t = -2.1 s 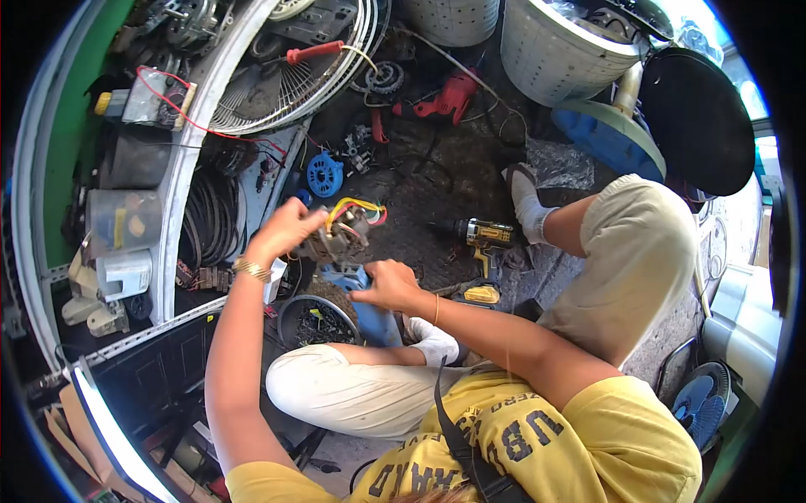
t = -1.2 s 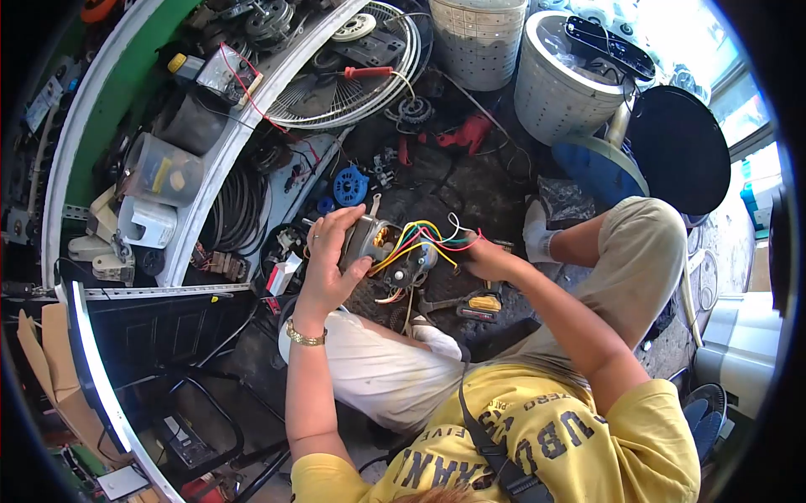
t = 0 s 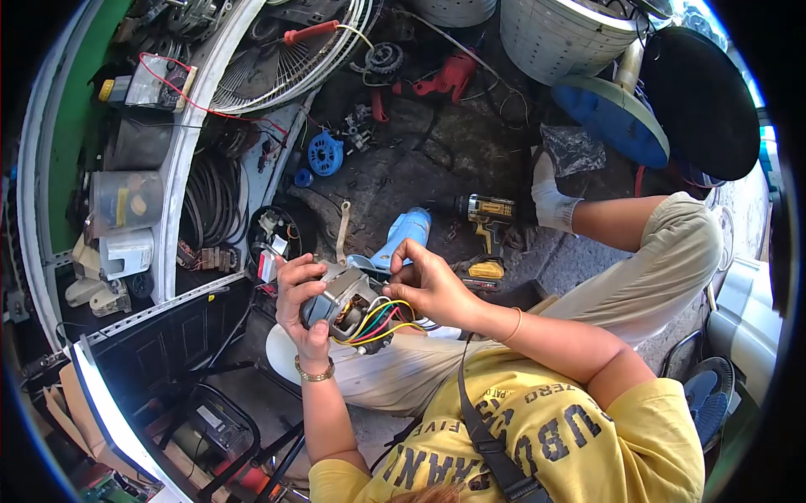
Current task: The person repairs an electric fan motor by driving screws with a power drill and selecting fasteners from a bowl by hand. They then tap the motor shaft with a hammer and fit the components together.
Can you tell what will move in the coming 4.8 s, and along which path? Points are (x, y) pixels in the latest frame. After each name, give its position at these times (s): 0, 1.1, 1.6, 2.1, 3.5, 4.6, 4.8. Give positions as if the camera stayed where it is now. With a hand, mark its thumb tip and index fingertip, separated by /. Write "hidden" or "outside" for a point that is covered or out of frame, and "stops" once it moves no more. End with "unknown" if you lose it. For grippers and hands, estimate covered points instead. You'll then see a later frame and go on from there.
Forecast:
fan motor with colored wires and blue neck: (350, 308) (327, 242) (328, 192) (332, 183) (348, 154) (358, 165) (359, 164)
yellow and black cordless drill: (487, 214) (487, 214) (487, 214) (487, 214) (524, 226) (514, 216) (514, 217)
left hand: (328, 324)/(325, 285) (300, 243)/(288, 210) (315, 198)/(282, 177) (322, 180)/(289, 163) (320, 142)/(315, 119) (313, 153)/(324, 125) (315, 153)/(327, 122)
right hand: (386, 287)/(396, 270) (393, 163)/(387, 153) (367, 204)/(372, 199) (366, 223)/(363, 207) (513, 267)/(495, 232) (499, 263)/(482, 228) (497, 263)/(482, 229)

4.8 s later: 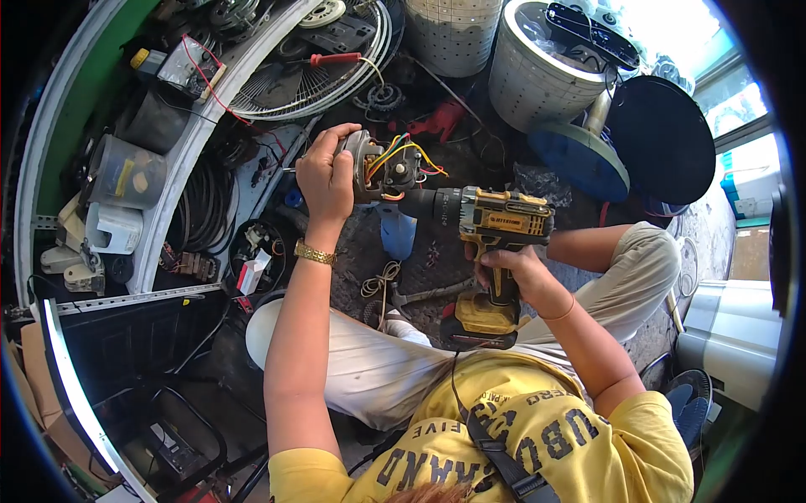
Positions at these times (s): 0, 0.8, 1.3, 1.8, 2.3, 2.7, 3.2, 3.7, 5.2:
fan motor with colored wires and blue neck: (378, 167) (372, 166) (320, 236) (319, 244) (322, 244) (322, 244) (322, 244) (324, 242) (331, 253)
yellow and black cordless drill: (499, 224) (495, 229) (517, 241) (473, 268) (472, 273) (474, 276) (471, 275) (470, 281) (455, 296)
left hand: (345, 151)/(355, 130) (334, 157)/(349, 134) (279, 219)/(305, 196) (274, 234)/(296, 206) (277, 233)/(298, 205) (280, 233)/(301, 205) (278, 232)/(299, 204) (283, 231)/(304, 203) (324, 246)/(314, 237)
right hand: (486, 257)/(472, 232) (475, 262)/(464, 239) (493, 273)/(489, 259) (455, 293)/(454, 266) (454, 296)/(462, 263) (453, 297)/(463, 266) (453, 298)/(466, 263) (450, 293)/(467, 266) (449, 294)/(455, 269)

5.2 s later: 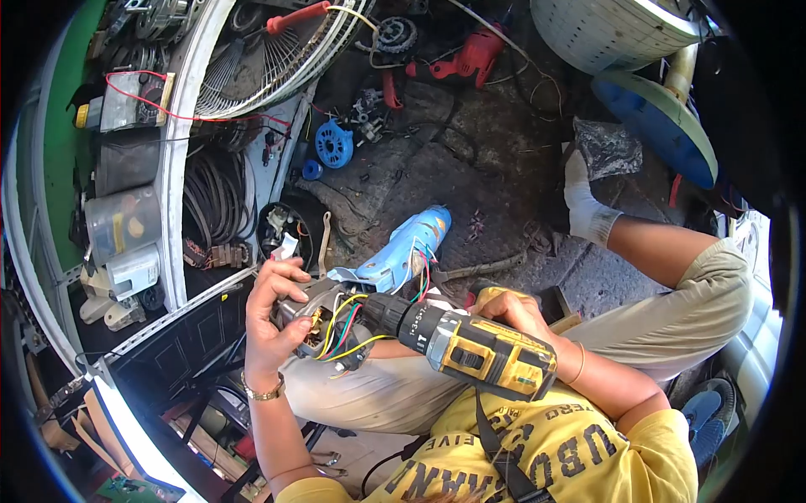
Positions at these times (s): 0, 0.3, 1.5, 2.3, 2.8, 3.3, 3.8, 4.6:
fan motor with colored wires and blue neck: (322, 321) (326, 334) (325, 341) (362, 226) (401, 196) (369, 232) (368, 169) (296, 241)
yellow and black cordless drill: (479, 350) (477, 353) (470, 352) (489, 213) (492, 223) stops
left hand: (311, 320)/(301, 298) (320, 337)/(325, 317) (325, 360)/(340, 332) (329, 184)/(337, 169) (373, 149)/(377, 141) (264, 274)/(264, 257) (313, 298)/(311, 294) (321, 277)/(259, 229)
right hand: (471, 349)/(483, 316) (466, 349)/(469, 319) (453, 352)/(465, 321) (496, 234)/(503, 205) (432, 188)/(417, 92) (377, 253)/(361, 173) (367, 179)/(360, 103) (301, 247)/(275, 192)

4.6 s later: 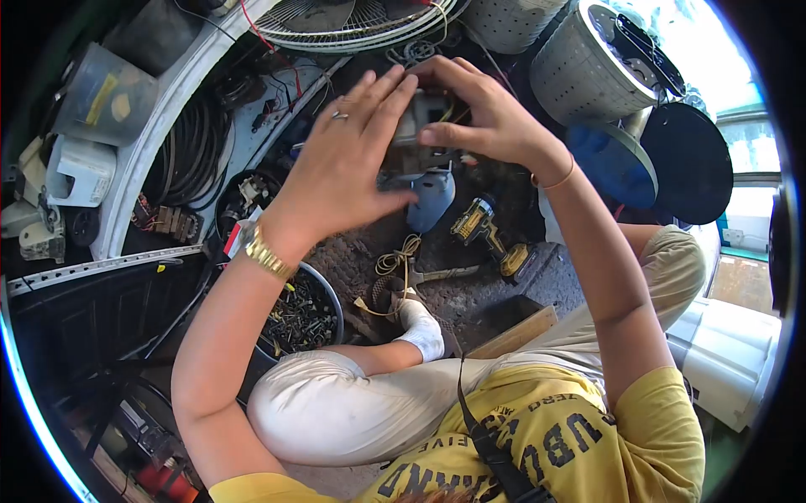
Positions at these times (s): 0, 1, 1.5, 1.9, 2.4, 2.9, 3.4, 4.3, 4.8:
fan motor with colored wires and blue neck: (422, 126) (458, 117) (471, 119) (434, 101) (444, 109) (452, 118) (448, 119) (443, 102) (457, 103)
yellow and black cordless drill: (479, 223) (479, 223) (479, 226) (502, 214) (574, 207) (573, 201) (564, 191) (493, 220) (491, 225)
left hand: (409, 183)/(416, 88) (432, 160)/(450, 72) (428, 168)/(459, 81) (425, 152)/(417, 70) (432, 155)/(426, 85) (438, 161)/(436, 92) (432, 163)/(432, 91) (428, 146)/(428, 74) (438, 144)/(442, 73)
right hand: (425, 133)/(414, 79) (464, 182)/(469, 162) (478, 244)/(490, 203) (498, 235)/(513, 195) (561, 229)/(551, 210) (566, 219)/(547, 196) (561, 209)/(534, 204) (496, 242)/(505, 198) (485, 193)/(490, 181)

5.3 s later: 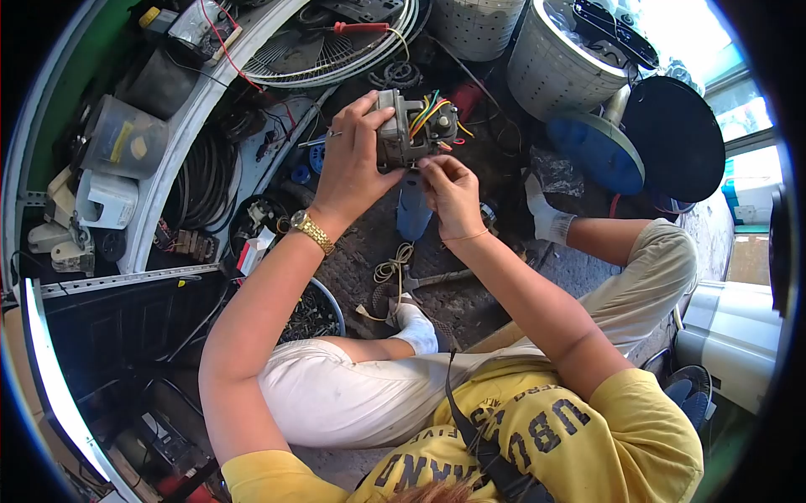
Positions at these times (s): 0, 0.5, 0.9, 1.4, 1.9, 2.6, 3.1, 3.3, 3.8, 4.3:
fan motor with colored wires and blue neck: (411, 128) (416, 127) (433, 133) (468, 135) (514, 141) (511, 109) (492, 106) (484, 100) (484, 102) (499, 99)
metal bowl of screws: (302, 314) (302, 314) (302, 314) (302, 314) (296, 316) (330, 288) (364, 270) (369, 265) (363, 262) (363, 262)
small metal screw: (417, 163) (400, 165) (424, 166) (293, 259) hidden hidden hidden hidden hidden hidden
left hand: (401, 166)/(392, 107) (418, 185)/(399, 144) (421, 175)/(414, 163) (293, 263)/(297, 268) (316, 271)/(304, 283) (375, 262)/(359, 262) (423, 275)/(408, 265) (432, 281)/(417, 266) (371, 268)/(366, 240) (379, 309)/(384, 292)
right hand: (420, 159)/(421, 164) (412, 172)/(421, 161) (431, 168)/(397, 98) (478, 168)/(463, 98) (517, 173)/(522, 109) (511, 133)/(512, 75) (495, 125)/(499, 76) (483, 122)/(486, 71) (488, 122)/(487, 71) (502, 119)/(506, 68)

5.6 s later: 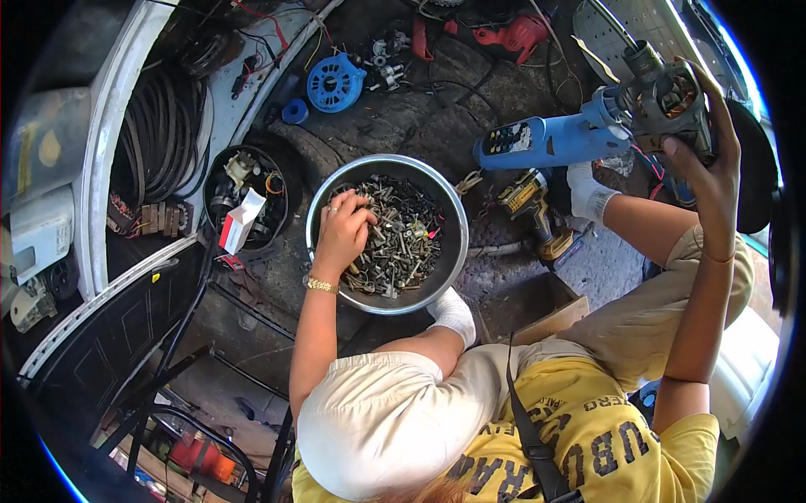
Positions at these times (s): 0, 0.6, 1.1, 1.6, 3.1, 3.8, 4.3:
fan motor with colored wires and blue neck: (667, 107) (664, 104) (664, 105) (649, 70) (548, 131) (544, 132) (537, 125)
long metal screw: hidden (377, 183) (387, 198) (394, 193) hidden hidden hidden
left hand: (363, 221)/(369, 221) (367, 175)/(375, 175) (371, 195)/(381, 184) (373, 188)/(369, 176) (569, 135)/(533, 68) (561, 129)/(523, 61) (524, 101)/(470, 39)
right hand: (665, 142)/(680, 69) (662, 141)/(683, 70) (662, 140)/(680, 67) (650, 125)/(662, 14) (542, 174)/(550, 208) (542, 162)/(527, 216) (506, 195)/(512, 188)

